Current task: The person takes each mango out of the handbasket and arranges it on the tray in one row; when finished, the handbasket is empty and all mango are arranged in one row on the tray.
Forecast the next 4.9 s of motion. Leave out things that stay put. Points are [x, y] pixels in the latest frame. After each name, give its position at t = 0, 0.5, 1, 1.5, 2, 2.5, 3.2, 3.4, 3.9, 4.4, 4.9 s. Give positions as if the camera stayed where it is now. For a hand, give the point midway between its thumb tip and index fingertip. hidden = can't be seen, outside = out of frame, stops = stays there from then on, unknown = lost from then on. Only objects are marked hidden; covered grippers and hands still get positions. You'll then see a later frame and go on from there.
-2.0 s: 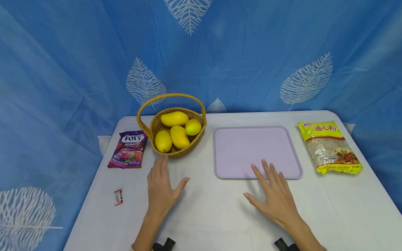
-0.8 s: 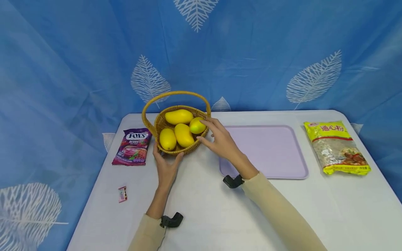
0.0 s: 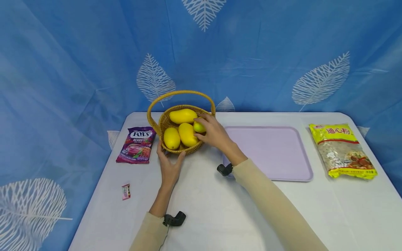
yellow mango: [200, 126] [200, 125] [201, 123] [205, 122] [229, 132] [238, 140] [236, 143] [236, 143] [234, 144] stops
right hand: [195, 127] [196, 126] [199, 123] [206, 127] [231, 140] [240, 148] [237, 155] [236, 155] [235, 155] [208, 139] [186, 135]

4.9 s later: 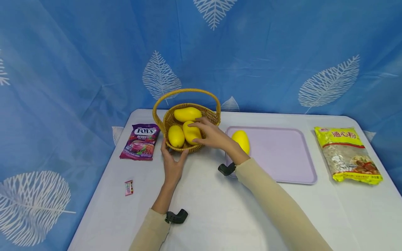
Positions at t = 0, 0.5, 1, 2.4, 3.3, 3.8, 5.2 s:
yellow mango: [192, 132] [191, 132] [191, 132] [210, 121] [261, 141] [260, 145] [258, 146]
right hand: [191, 134] [188, 136] [188, 137] [208, 126] [261, 145] [259, 149] [243, 139]

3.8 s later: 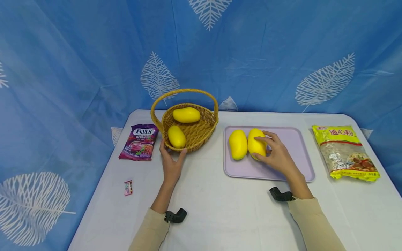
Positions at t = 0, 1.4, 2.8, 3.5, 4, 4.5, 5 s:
yellow mango: [177, 137] [177, 137] [176, 136] [176, 136] [176, 132] [181, 125] [201, 114]
right hand: [257, 147] [240, 138] [173, 139] [174, 140] [174, 138] [179, 132] [203, 124]

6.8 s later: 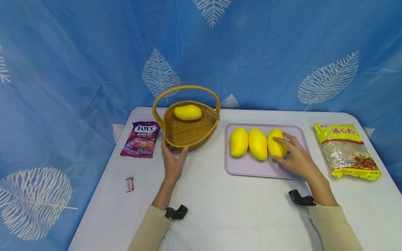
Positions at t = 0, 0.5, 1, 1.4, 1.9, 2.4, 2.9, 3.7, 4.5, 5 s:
yellow mango: [188, 112] [188, 112] [188, 112] [188, 112] [188, 112] [186, 112] [181, 118] [181, 130] [187, 125] [194, 123]
right hand: [276, 149] [277, 149] [265, 141] [228, 137] [195, 126] [188, 118] [184, 123] [179, 131] [184, 129] [190, 128]

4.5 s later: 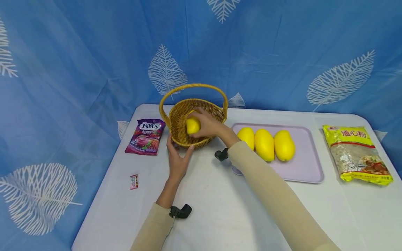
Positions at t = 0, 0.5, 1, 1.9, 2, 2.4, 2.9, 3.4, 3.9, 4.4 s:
yellow mango: [193, 123] [200, 123] [205, 124] [226, 131] [232, 130] [267, 121] [305, 129] [307, 144] [305, 146] [304, 147]
right hand: [190, 128] [196, 127] [201, 129] [225, 141] [230, 141] [266, 131] [303, 137] [306, 148] [303, 150] [302, 150]

